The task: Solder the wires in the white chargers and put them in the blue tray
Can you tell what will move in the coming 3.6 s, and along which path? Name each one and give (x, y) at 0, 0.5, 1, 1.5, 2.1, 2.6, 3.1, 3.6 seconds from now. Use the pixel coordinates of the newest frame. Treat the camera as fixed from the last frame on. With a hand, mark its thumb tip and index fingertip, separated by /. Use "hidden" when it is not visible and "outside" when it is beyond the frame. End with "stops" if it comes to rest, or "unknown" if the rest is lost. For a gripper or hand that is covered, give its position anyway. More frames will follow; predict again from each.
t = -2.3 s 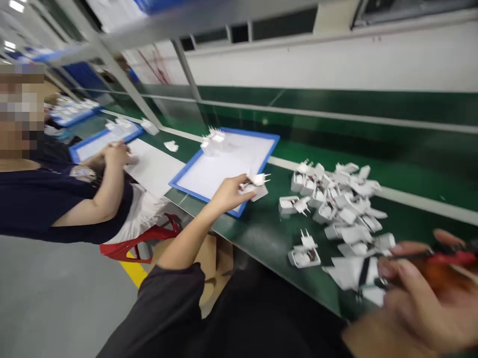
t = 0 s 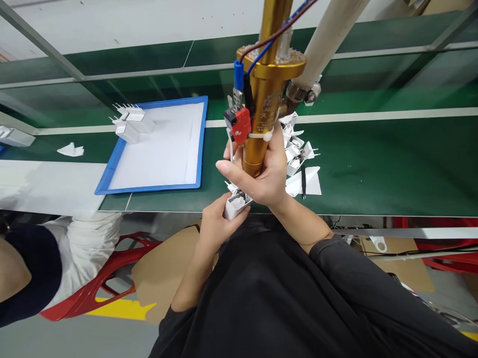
gold handheld dispensing tool with red switch: (265, 99) (264, 99) (263, 97) (255, 93) (258, 93) (253, 104) (291, 116) (324, 124)
white plug charger: (236, 204) (236, 204) (235, 203) (237, 202) (242, 202) (242, 200) (215, 195) (214, 192)
left hand: (246, 209)/(239, 204) (246, 209)/(239, 202) (246, 208)/(239, 201) (247, 205)/(241, 199) (257, 203)/(246, 189) (258, 203)/(248, 189) (225, 198)/(217, 193) (217, 189)/(215, 179)
right hand: (219, 167)/(239, 138) (225, 166)/(241, 139) (225, 166)/(241, 135) (202, 165)/(230, 134) (216, 159)/(232, 139) (211, 165)/(228, 132) (264, 157)/(273, 125) (290, 155)/(308, 120)

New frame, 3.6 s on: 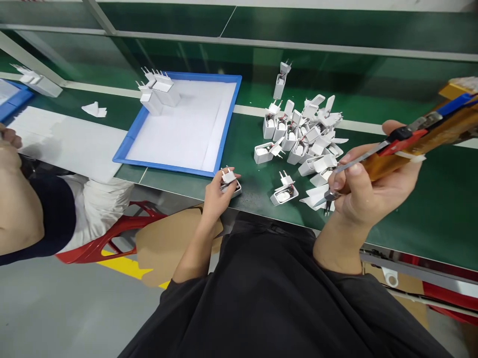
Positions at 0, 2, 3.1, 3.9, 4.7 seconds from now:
gold handheld dispensing tool with red switch: (415, 142) hidden (399, 100) (386, 89) (375, 97)
white plug charger: (231, 184) (183, 135) stops
white plug charger: (281, 83) (245, 66) (249, 203) (259, 209) (261, 205)
left hand: (235, 181)/(234, 169) (241, 75)/(240, 51) (258, 206)/(249, 193) (263, 211)/(256, 195) (263, 211)/(260, 196)

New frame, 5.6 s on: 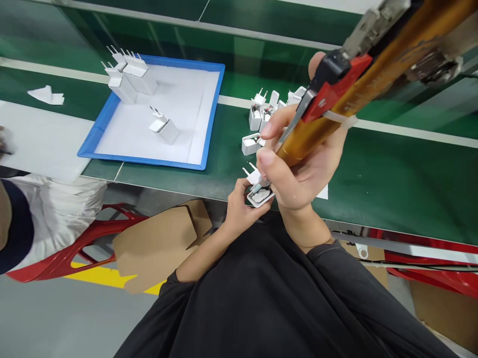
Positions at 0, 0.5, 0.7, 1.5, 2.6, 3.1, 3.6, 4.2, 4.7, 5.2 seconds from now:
gold handheld dispensing tool with red switch: (358, 85) (354, 83) (357, 88) (382, 112) (408, 109) (394, 89) (383, 90) (370, 90) (373, 86) (366, 94)
white plug charger: (259, 194) (259, 190) (241, 179) (226, 175) (187, 137) (189, 140) stops
white plug charger: (270, 183) (270, 183) (270, 183) (270, 183) (270, 183) (269, 181) (255, 194) (261, 192) (262, 192) (268, 195)
left hand: (270, 199)/(258, 185) (267, 197)/(256, 183) (248, 189)/(240, 179) (227, 178)/(227, 161) (208, 151)/(188, 125) (274, 189)/(270, 174) (266, 197)/(263, 184) (269, 199)/(266, 183) (271, 199)/(267, 186) (282, 200)/(271, 184)
right hand: (276, 158)/(309, 104) (274, 160)/(308, 110) (306, 148)/(334, 87) (325, 132)/(348, 84) (331, 156)/(369, 123) (321, 147)/(358, 111) unknown

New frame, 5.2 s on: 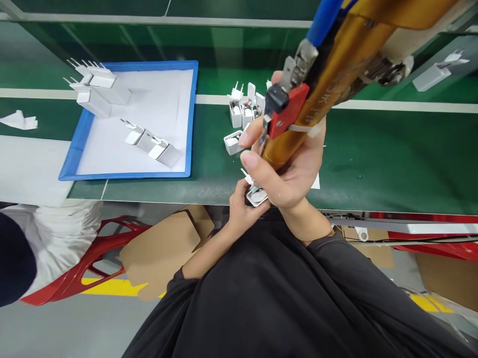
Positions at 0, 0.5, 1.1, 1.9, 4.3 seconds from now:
gold handheld dispensing tool with red switch: (325, 85) (327, 85) (351, 112) (362, 107) (341, 136)
white plug charger: (256, 195) (246, 184) (221, 174) (218, 173) (94, 92)
left hand: (270, 199)/(258, 184) (257, 193)/(248, 180) (230, 185)/(223, 173) (227, 175)/(221, 167) (137, 121)/(85, 82)
right hand: (228, 153)/(259, 118) (273, 147)/(286, 109) (311, 138)/(342, 101) (313, 137)/(344, 99) (315, 145)/(340, 112)

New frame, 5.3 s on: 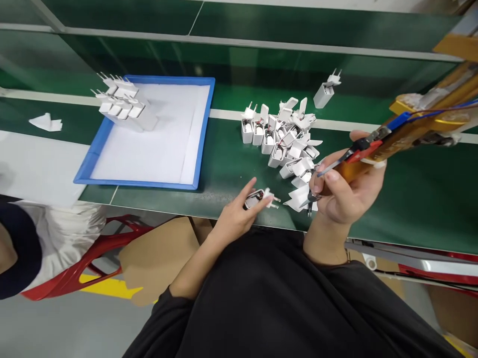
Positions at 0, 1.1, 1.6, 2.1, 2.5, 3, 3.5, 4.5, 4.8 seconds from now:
gold handheld dispensing tool with red switch: (400, 134) (356, 124) (353, 123) (354, 117) (354, 134) (348, 146) (355, 155) (384, 140) (381, 139)
white plug charger: (256, 200) (252, 207) (253, 208) (258, 211) (261, 211) (256, 203) (223, 198) (224, 193) (224, 194)
left hand: (255, 211)/(270, 200) (260, 213)/(252, 197) (260, 214)/(253, 198) (269, 215)/(260, 201) (276, 213)/(261, 197) (267, 210)/(258, 194) (233, 205)/(224, 192) (233, 192)/(224, 186) (232, 198)/(220, 188)
right hand: (325, 174)/(357, 142) (268, 174)/(294, 153) (261, 182)/(286, 154) (246, 188)/(283, 162) (262, 197)/(298, 134) (283, 205)/(318, 129) (313, 172)/(350, 137) (319, 172)/(353, 141) (323, 169)/(354, 142)

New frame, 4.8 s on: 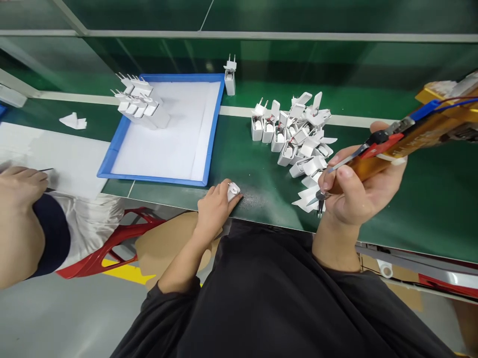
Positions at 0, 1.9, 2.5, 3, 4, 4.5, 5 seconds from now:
gold handheld dispensing tool with red switch: (407, 137) hidden (441, 145) (372, 121) (361, 117) (359, 120) (355, 110)
white plug charger: (233, 191) hidden (163, 147) stops
white plug charger: (230, 80) (228, 77) (241, 193) (258, 207) (261, 212) stops
left hand: (240, 195)/(228, 184) (222, 84)/(218, 55) (245, 199)/(238, 183) (263, 206)/(254, 191) (263, 211)/(256, 195) (267, 210)/(258, 200) (277, 211)/(265, 201)

